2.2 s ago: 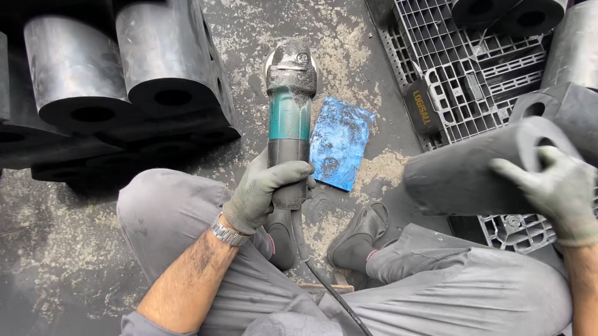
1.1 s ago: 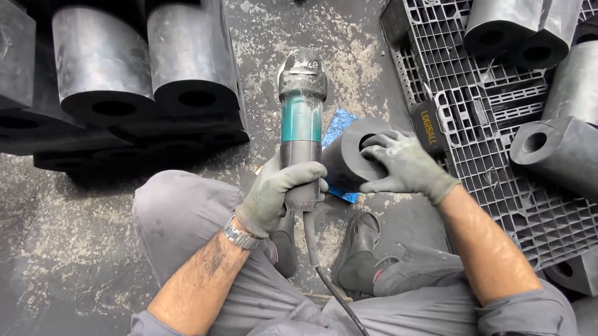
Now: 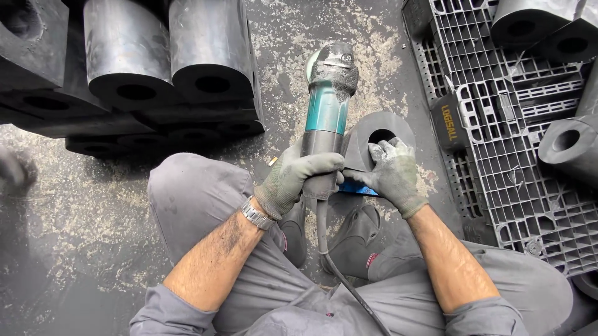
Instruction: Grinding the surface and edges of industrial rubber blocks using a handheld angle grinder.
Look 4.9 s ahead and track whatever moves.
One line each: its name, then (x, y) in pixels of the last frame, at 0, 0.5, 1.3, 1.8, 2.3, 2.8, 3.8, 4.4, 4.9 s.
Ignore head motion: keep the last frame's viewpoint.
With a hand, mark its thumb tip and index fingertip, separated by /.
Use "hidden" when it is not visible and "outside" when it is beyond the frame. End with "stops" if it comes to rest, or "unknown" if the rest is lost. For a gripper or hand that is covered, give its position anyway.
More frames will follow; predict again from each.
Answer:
teal angle grinder with green disc: (327, 117) (384, 172) (384, 223) (381, 217) (386, 216) (376, 213) (388, 218) (370, 210) (373, 204)
black D-shaped rubber block with hole: (376, 147) (353, 139) stops
left hand: (333, 158)/(338, 154) (397, 221)/(388, 196) (382, 245)/(378, 254) (382, 240)/(380, 245) (383, 237)/(384, 244) (375, 235)/(375, 243) (382, 238)/(386, 247) (364, 229)/(380, 232) (368, 225)/(380, 230)
right hand: (346, 177)/(372, 150) (415, 187)/(381, 185) (392, 211)/(376, 214) (388, 205)/(374, 210) (392, 203)/(378, 212) (382, 199)/(371, 205) (393, 204)/(379, 213) (370, 199)/(365, 205) (373, 192)/(370, 201)

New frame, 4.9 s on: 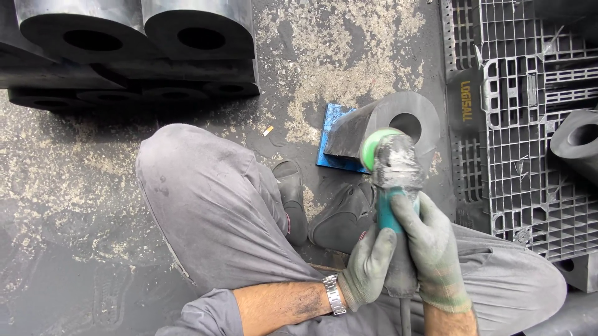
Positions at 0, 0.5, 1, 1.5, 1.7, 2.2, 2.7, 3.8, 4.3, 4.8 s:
teal angle grinder with green disc: (396, 207) (406, 212) (413, 223) (445, 241) (433, 233) (429, 228) (424, 221) (405, 212) (407, 213) (464, 247)
left hand: (389, 231)/(398, 234) (398, 234)/(404, 238) (405, 248)/(406, 247) (444, 274)/(438, 260) (430, 262)/(411, 263) (423, 252)/(411, 258) (418, 245)/(410, 254) (398, 233)/(398, 247) (403, 234)/(397, 247) (402, 121)/(361, 76)
right hand: (400, 197)/(392, 203) (415, 200)/(397, 207) (429, 215)/(409, 221) (475, 232)/(434, 224) (457, 221)/(419, 221) (451, 212)/(417, 213) (446, 207)/(416, 203) (419, 195)/(392, 201) (424, 194)/(392, 199) (501, 249)/(454, 225)

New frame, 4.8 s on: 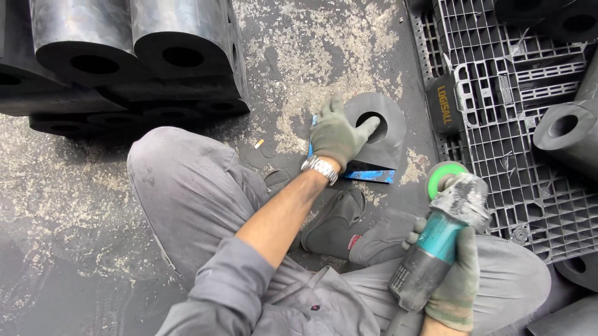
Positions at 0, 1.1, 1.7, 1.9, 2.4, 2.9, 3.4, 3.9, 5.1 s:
teal angle grinder with green disc: (442, 233) (385, 228) (392, 225) (390, 225) (383, 226) (389, 227) (397, 226) (405, 225) (377, 212)
black D-shaped rubber block with hole: (367, 133) (361, 145) (360, 145) stops
left hand: (374, 123)/(333, 87) (384, 115)/(382, 108) (380, 113)/(380, 107) (381, 113)/(380, 107) (380, 114)/(379, 108) (378, 114)/(379, 108) (377, 112)/(379, 106) (378, 110)/(380, 107) (378, 106)/(379, 105)
right hand: (474, 230)/(432, 214) (387, 216)/(374, 216) (395, 213)/(379, 210) (393, 213)/(381, 210) (383, 215)/(372, 217) (388, 215)/(377, 215) (398, 214)/(385, 215) (408, 210)/(393, 212) (377, 201)/(368, 204)

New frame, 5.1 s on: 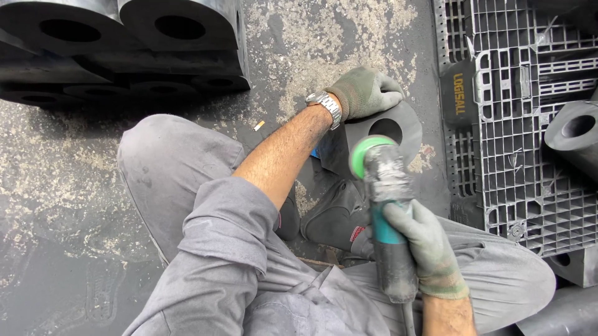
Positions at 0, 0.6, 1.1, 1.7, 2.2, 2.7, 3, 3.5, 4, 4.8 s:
teal angle grinder with green disc: (389, 217) (414, 222) (438, 218) (425, 233) (389, 231) (384, 228) (399, 246) (379, 226) (401, 242) (392, 240)
left hand: (399, 98)/(399, 96) (398, 97)/(396, 94) (395, 83)/(390, 87) (374, 136)/(388, 77) (391, 139)/(405, 80) (395, 111)/(403, 90) (394, 111)/(403, 88) (389, 107)/(401, 93) stops
right hand: (391, 207)/(379, 207) (423, 206)/(403, 208) (460, 207)/(430, 198) (437, 224)/(408, 221) (390, 226)/(375, 223) (382, 221)/(369, 217) (404, 238)/(385, 235) (379, 215)/(365, 210) (407, 233)/(390, 229) (395, 233)/(382, 226)

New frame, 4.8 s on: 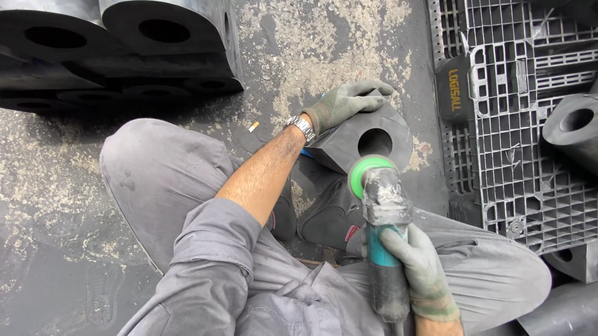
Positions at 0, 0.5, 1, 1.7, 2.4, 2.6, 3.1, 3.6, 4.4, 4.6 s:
teal angle grinder with green disc: (385, 238) (387, 228) (441, 232) (393, 240) (408, 240) (383, 228) (372, 228) (372, 226) (399, 236) (370, 212)
black D-shaped rubber block with hole: (362, 138) (361, 136) (375, 141) (362, 136) (357, 138) (355, 135) (353, 133) (354, 134) (354, 139) (354, 133)
left hand: (377, 104)/(392, 92) (378, 104)/(390, 91) (369, 140)/(363, 88) (367, 127)/(397, 90) (382, 105)/(389, 95) (380, 102)/(388, 94) stops
right hand: (387, 230)/(375, 224) (389, 216)/(374, 217) (468, 230)/(433, 212) (396, 233)/(381, 229) (414, 225)/(397, 223) (384, 218)/(372, 213) (372, 218)/(361, 215) (371, 215)/(362, 214) (402, 221)/(386, 225) (368, 200)/(359, 204)

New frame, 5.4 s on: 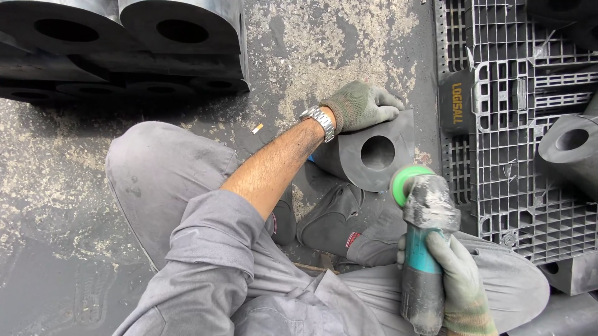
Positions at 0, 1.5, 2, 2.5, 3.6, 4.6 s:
teal angle grinder with green disc: (425, 246) (410, 252) (408, 249) (447, 249) (412, 283) (410, 266)
black D-shaped rubber block with hole: (366, 149) (368, 149) (368, 149) (370, 150) (382, 164) (378, 159)
left hand: (394, 114)/(399, 108) (396, 112)/(401, 107) (397, 111)/(401, 106) (400, 114)/(403, 108) (319, 193)/(317, 164) (368, 150)/(408, 107)
right hand: (433, 233)/(412, 230) (411, 243)/(394, 244) (411, 238)/(394, 242) (467, 241)/(441, 232) (427, 279)/(403, 264) (425, 261)/(403, 248)

